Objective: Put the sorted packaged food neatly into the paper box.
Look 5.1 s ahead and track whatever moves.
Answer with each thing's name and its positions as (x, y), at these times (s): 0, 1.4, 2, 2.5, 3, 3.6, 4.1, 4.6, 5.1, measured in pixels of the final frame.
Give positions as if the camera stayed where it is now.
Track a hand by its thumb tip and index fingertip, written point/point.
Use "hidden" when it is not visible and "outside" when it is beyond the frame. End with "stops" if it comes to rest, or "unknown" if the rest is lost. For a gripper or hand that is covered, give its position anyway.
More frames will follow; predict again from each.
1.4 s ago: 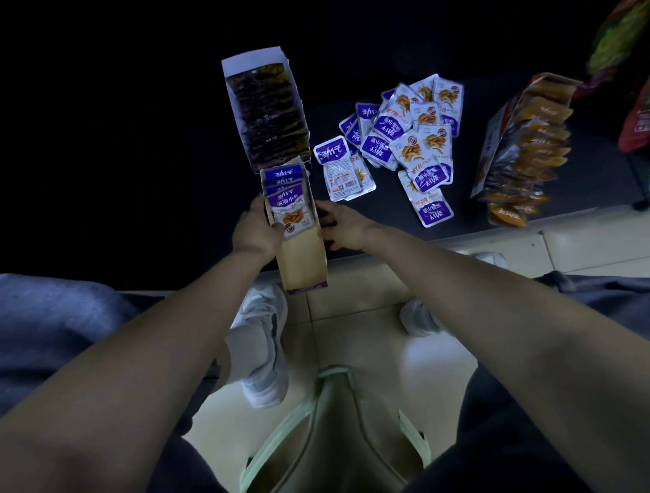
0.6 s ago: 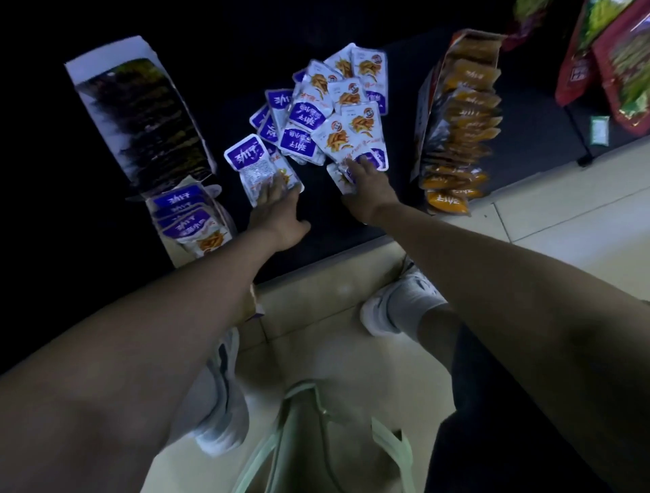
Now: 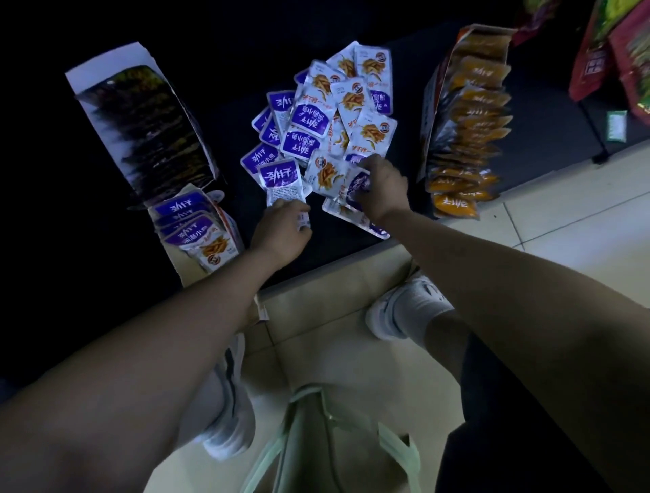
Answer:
purple and white snack packet: (284, 189) (288, 209) (253, 255) (204, 247) (201, 240) (196, 238) stops
purple and white snack packets: (340, 183) (357, 206) (279, 274) (220, 254) (205, 250) (200, 243) stops
purple and white snack packet: hidden hidden (268, 195) (268, 195) (268, 195) (268, 195) (288, 186) (301, 205) (302, 205)
purple and white snack packet: (370, 139) (370, 139) (370, 139) (370, 139) (370, 139) (370, 139) (366, 161) (365, 174) (366, 173)
left hand: (304, 224)/(306, 203) (268, 202)/(276, 193) (274, 273)/(269, 254) (188, 276)/(184, 257) (195, 288)/(171, 249) (289, 230)/(294, 215) (308, 216)/(305, 200) (305, 214)/(305, 210) (312, 188)/(307, 190)
right hand: (358, 191)/(364, 166) (368, 191)/(365, 187) (271, 240)/(287, 183) (222, 255)/(224, 229) (216, 233)/(223, 206) (329, 219)/(327, 203) (354, 201)/(355, 170) (348, 201)/(352, 192) (319, 224)/(313, 212)

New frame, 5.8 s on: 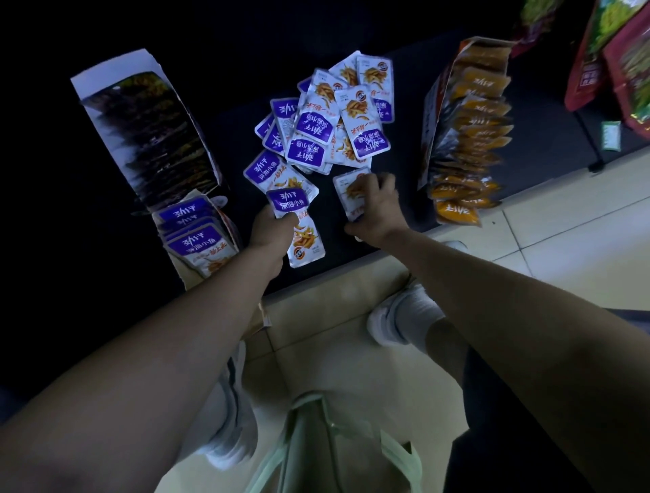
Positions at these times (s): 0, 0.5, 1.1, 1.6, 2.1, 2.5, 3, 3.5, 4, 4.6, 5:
purple and white snack packet: (297, 226) (287, 235) (241, 279) (202, 297) (210, 254) (192, 241) stops
purple and white snack packet: (354, 195) (325, 227) (248, 257) (244, 284) (237, 275) (213, 265) (209, 271) (206, 254) stops
purple and white snack packet: (278, 177) (278, 177) (278, 177) (278, 177) (278, 177) (278, 177) (278, 177) (278, 177) (283, 178) (311, 223) (307, 223)
purple and white snack packet: (362, 122) (362, 122) (362, 122) (362, 122) (362, 122) (362, 122) (362, 122) (362, 122) (362, 122) (367, 162) (362, 177)
left hand: (293, 218)/(297, 208) (272, 209)/(285, 217) (244, 267)/(242, 248) (192, 255)/(216, 258) (190, 292)/(183, 283) (212, 302)/(192, 279) (212, 302)/(192, 284) (266, 219)/(275, 209) (317, 222)/(312, 188) (324, 229)/(276, 199) (317, 226)/(292, 208)
right hand: (346, 228)/(362, 185) (345, 258)/(324, 199) (287, 238)/(299, 236) (255, 266)/(250, 228) (238, 274)/(233, 251) (215, 263)/(216, 241) (220, 250)/(219, 225) (317, 234)/(311, 218) (349, 191)/(352, 146) (357, 198)/(377, 159) (360, 207)/(381, 186)

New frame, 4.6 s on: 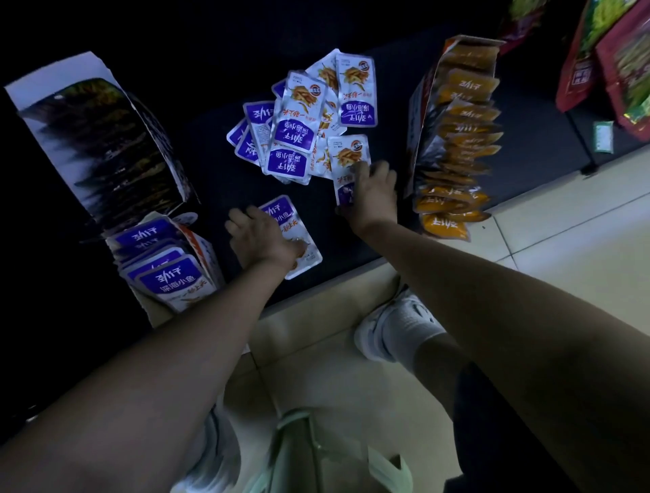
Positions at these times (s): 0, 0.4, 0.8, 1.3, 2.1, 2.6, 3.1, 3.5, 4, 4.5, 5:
purple and white snack packet: (290, 236) (287, 236) (262, 220) (259, 269) (162, 284) (162, 284) (162, 284) (162, 284) hidden hidden hidden
purple and white snack packet: (349, 169) (344, 186) (335, 183) (290, 302) (206, 278) (186, 291) (189, 315) (177, 296) stops
purple and white snack packet: (299, 112) (299, 112) (299, 112) (299, 112) (299, 112) (299, 112) (299, 112) (299, 112) (299, 112) (303, 154) (287, 173)
purple and white snack packet: (288, 162) (288, 162) (288, 162) (288, 162) (288, 162) (288, 162) (288, 162) (288, 162) (288, 162) (307, 205) (330, 231)
purple and white snack packet: hidden hidden hidden (330, 164) (330, 164) (330, 164) (330, 164) (330, 164) (337, 157) (346, 183) (378, 196)
left hand: (305, 243)/(253, 212) (296, 240)/(269, 220) (251, 218)/(252, 204) (269, 303)/(262, 272) (136, 324)/(136, 309) (174, 331)/(155, 309) (145, 325)/(117, 295) (249, 258)/(258, 239) (290, 195)/(279, 140) (296, 231)/(302, 194) (297, 246)/(303, 213)
right hand: (339, 208)/(360, 166) (342, 218)/(365, 194) (349, 208)/(347, 198) (296, 313)/(298, 276) (200, 302)/(208, 266) (191, 303)/(193, 282) (197, 292)/(204, 263) (316, 244)/(310, 236) (321, 196)/(322, 148) (338, 203)/(338, 187) (321, 212)/(338, 189)

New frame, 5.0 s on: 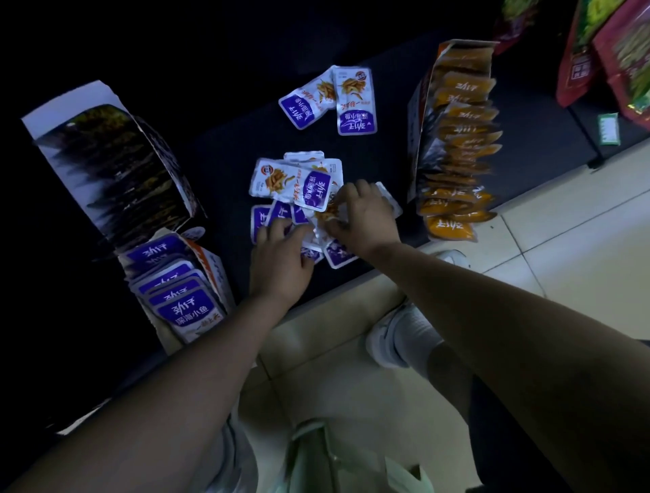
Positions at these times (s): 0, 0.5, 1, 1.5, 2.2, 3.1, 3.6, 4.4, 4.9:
purple and white snack packet: (290, 184) (312, 207) (305, 216) (283, 246) (229, 329) (185, 346) (195, 326) (189, 312) (185, 303)
purple and white snack packet: (335, 239) (355, 234) (350, 218) (329, 265) (242, 294) (187, 340) (201, 325) (194, 326) (189, 326)
purple and white snack packet: (381, 201) hidden hidden hidden hidden (366, 238) (366, 238) (366, 238) (363, 228)
left hand: (303, 255)/(308, 222) (294, 206)/(297, 197) (301, 227)/(295, 214) (270, 242)/(281, 241) (220, 341)/(226, 311) (180, 363)/(164, 327) (188, 361)/(155, 315) (211, 303)/(225, 286) (302, 269)/(300, 229)
right hand: (326, 220)/(341, 196) (341, 231)/(365, 188) (358, 202)/(371, 203) (323, 246)/(322, 238) (261, 283)/(272, 262) (196, 359)/(195, 302) (206, 333)/(208, 289) (297, 261)/(286, 256) (358, 243)/(357, 200)

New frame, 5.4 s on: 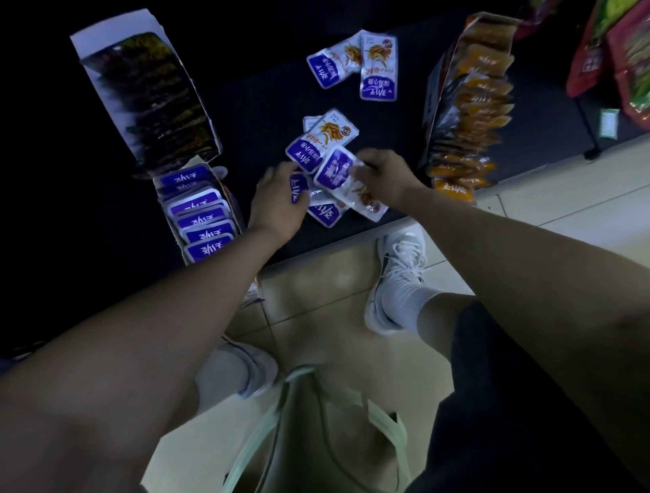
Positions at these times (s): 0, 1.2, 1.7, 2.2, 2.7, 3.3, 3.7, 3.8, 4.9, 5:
purple and white snack packet: (350, 184) (291, 184) (294, 187) (288, 175) (279, 181) (273, 176) (250, 202) (230, 211) (209, 266) (212, 265)
purple and white snack packet: (322, 140) (334, 151) (356, 167) (307, 188) (300, 199) (290, 189) (273, 209) (253, 219) (218, 268) (221, 268)
purple and white snack packet: (310, 190) (310, 190) (310, 190) (340, 184) (345, 183) (324, 181) (289, 221) (266, 233) (218, 276) (221, 277)
left hand: (307, 190)/(299, 163) (288, 192)/(287, 188) (287, 193)/(289, 185) (315, 191)/(305, 176) (304, 199)/(291, 187) (288, 181)/(292, 181) (271, 216)/(274, 202) (251, 230)/(255, 211) (223, 292)/(197, 271) (218, 291)/(196, 271)
right hand: (353, 170)/(351, 175) (343, 173)/(332, 135) (352, 170)/(367, 157) (348, 170)/(343, 155) (355, 213)/(368, 174) (325, 206)/(325, 198) (276, 207)/(273, 206) (254, 224)/(243, 219) (213, 281)/(211, 229) (234, 276)/(225, 241)

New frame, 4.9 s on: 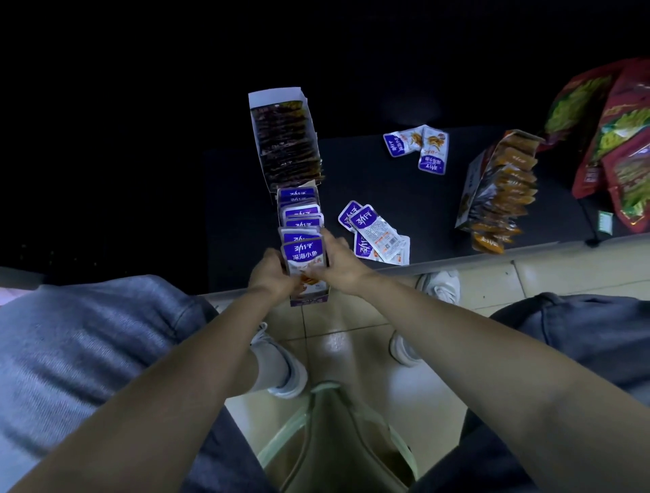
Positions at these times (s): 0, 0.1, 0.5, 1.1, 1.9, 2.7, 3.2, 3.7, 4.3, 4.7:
purple and white snack packet: (377, 231) (377, 231) (377, 231) (377, 231) (374, 225) (394, 210) (390, 214) (381, 213) (356, 228) (357, 250)
purple and white snack packet: (352, 217) (352, 217) (352, 217) (352, 217) (360, 212) (399, 214) (399, 210) (391, 208) (350, 242) (338, 261)
purple and white snack packet: (382, 249) (382, 249) (382, 249) (382, 249) (395, 236) (428, 217) (431, 229) (424, 252) (435, 262) (417, 283)
left hand: (305, 282)/(287, 262) (301, 281)/(287, 262) (297, 270)/(282, 259) (342, 236)/(349, 226) (360, 225)/(342, 213) (379, 206)/(376, 206) (391, 222)/(382, 213) (377, 222)/(373, 218) (356, 236)/(341, 227) (357, 265)/(350, 243)
right hand: (304, 270)/(307, 232) (316, 271)/(313, 244) (325, 264)/(327, 238) (380, 247)/(375, 231) (376, 252)/(386, 219) (403, 222)/(399, 221) (404, 213)/(398, 213) (406, 218)/(393, 218) (414, 213)/(404, 216) (399, 223)/(390, 224)

